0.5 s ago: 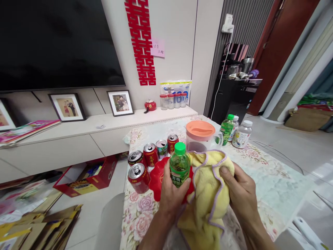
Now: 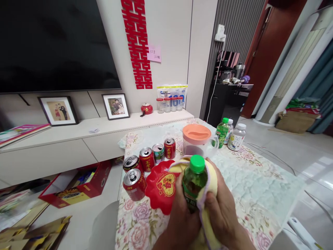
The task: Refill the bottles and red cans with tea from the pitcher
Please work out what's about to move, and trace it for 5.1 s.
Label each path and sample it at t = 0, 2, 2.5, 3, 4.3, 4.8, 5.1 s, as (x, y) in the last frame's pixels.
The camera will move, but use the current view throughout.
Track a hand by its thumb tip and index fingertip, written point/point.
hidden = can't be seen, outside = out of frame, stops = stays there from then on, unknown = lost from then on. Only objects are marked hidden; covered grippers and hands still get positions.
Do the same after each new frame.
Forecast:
green plastic tea bottle: (195, 185) hidden hidden (219, 211) (163, 155) (179, 163) (177, 163)
yellow cloth with purple trim: (207, 201) (193, 201) (216, 206) (237, 209) (177, 189) (190, 187) (187, 187)
right hand: (205, 189)/(206, 161) (193, 193)/(185, 170) (215, 192)/(204, 167) (232, 189)/(210, 170) (164, 177)/(162, 156) (187, 158)/(176, 150) (179, 169)/(174, 149)

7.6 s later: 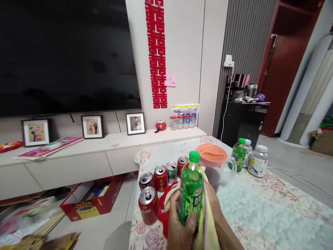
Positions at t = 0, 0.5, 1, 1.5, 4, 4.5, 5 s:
green plastic tea bottle: (191, 189) (181, 180) (198, 194) (192, 194) (190, 191) (190, 191) (183, 189)
yellow cloth with purple trim: (207, 215) (193, 210) (213, 215) (207, 217) hidden hidden hidden
left hand: (191, 208)/(181, 191) (181, 201)/(171, 189) (193, 213)/(191, 195) (189, 206)/(184, 194) (183, 211)/(179, 191) (183, 211)/(178, 188) (178, 204)/(171, 190)
right hand: (199, 182)/(193, 180) (190, 194)/(185, 183) (208, 197)/(193, 178) (200, 191)/(189, 190) unknown

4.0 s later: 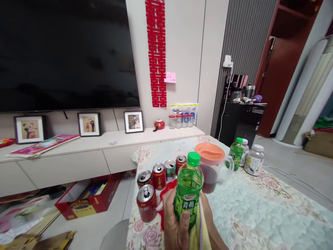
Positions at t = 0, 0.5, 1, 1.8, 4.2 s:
green plastic tea bottle: (188, 189) (188, 189) (181, 187) (193, 194) (182, 188)
yellow cloth with purple trim: hidden hidden hidden (207, 212) (200, 213)
left hand: (181, 208)/(177, 189) (181, 208)/(177, 186) (176, 201)/(169, 188) (192, 205)/(186, 187) (187, 214)/(177, 198)

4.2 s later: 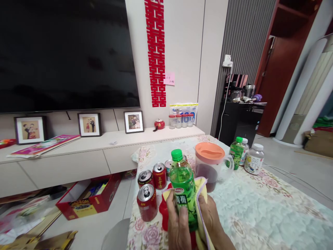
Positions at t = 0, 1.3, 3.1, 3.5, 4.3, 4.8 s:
green plastic tea bottle: (183, 187) (194, 189) (189, 186) (182, 183) (199, 195) (197, 194)
yellow cloth with purple trim: (200, 212) (205, 217) (202, 221) (199, 225) (210, 210) (214, 218)
left hand: (187, 212)/(178, 196) (184, 205)/(179, 187) (190, 203)/(177, 185) (187, 199)/(175, 185) (198, 210)/(185, 191) (205, 217)/(189, 190)
right hand: (198, 192)/(186, 192) (201, 201)/(189, 183) (198, 196)/(187, 181) (192, 196)/(181, 185) (207, 203)/(214, 176) (206, 182)/(197, 169)

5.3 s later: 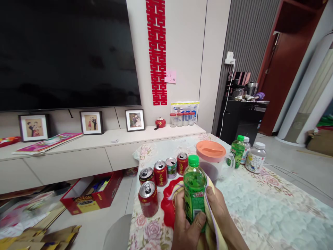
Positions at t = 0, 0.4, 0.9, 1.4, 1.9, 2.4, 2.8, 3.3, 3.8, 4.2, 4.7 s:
green plastic tea bottle: (195, 191) (191, 187) (188, 186) (194, 189) (201, 193) hidden (256, 160) (249, 157) (245, 158) (242, 157) (242, 157)
yellow cloth with purple trim: (211, 219) (208, 215) (210, 217) (219, 221) (230, 232) stops
open red drink can: (149, 199) (149, 199) (149, 199) (149, 199) (149, 199) (149, 199) (149, 199) (149, 199) (149, 199) (150, 197) (169, 186)
left hand: (200, 209)/(187, 188) (195, 206)/(185, 186) (193, 204)/(181, 186) unknown
right hand: (205, 185)/(192, 175) (203, 198)/(193, 186) (208, 204)/(204, 192) (215, 203)/(216, 195) (203, 209)/(202, 186) (234, 184)/(238, 178) (246, 166)/(255, 168) (241, 168)/(248, 167) (240, 172)/(247, 173) (253, 184)/(254, 176) (247, 179)/(248, 178)

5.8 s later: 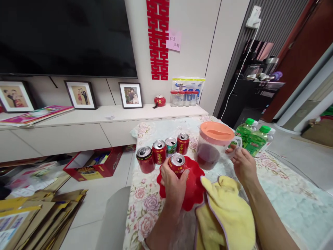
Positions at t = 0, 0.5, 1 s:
right hand: (235, 147)/(230, 147) (232, 133)/(236, 144) (234, 132)/(243, 143)

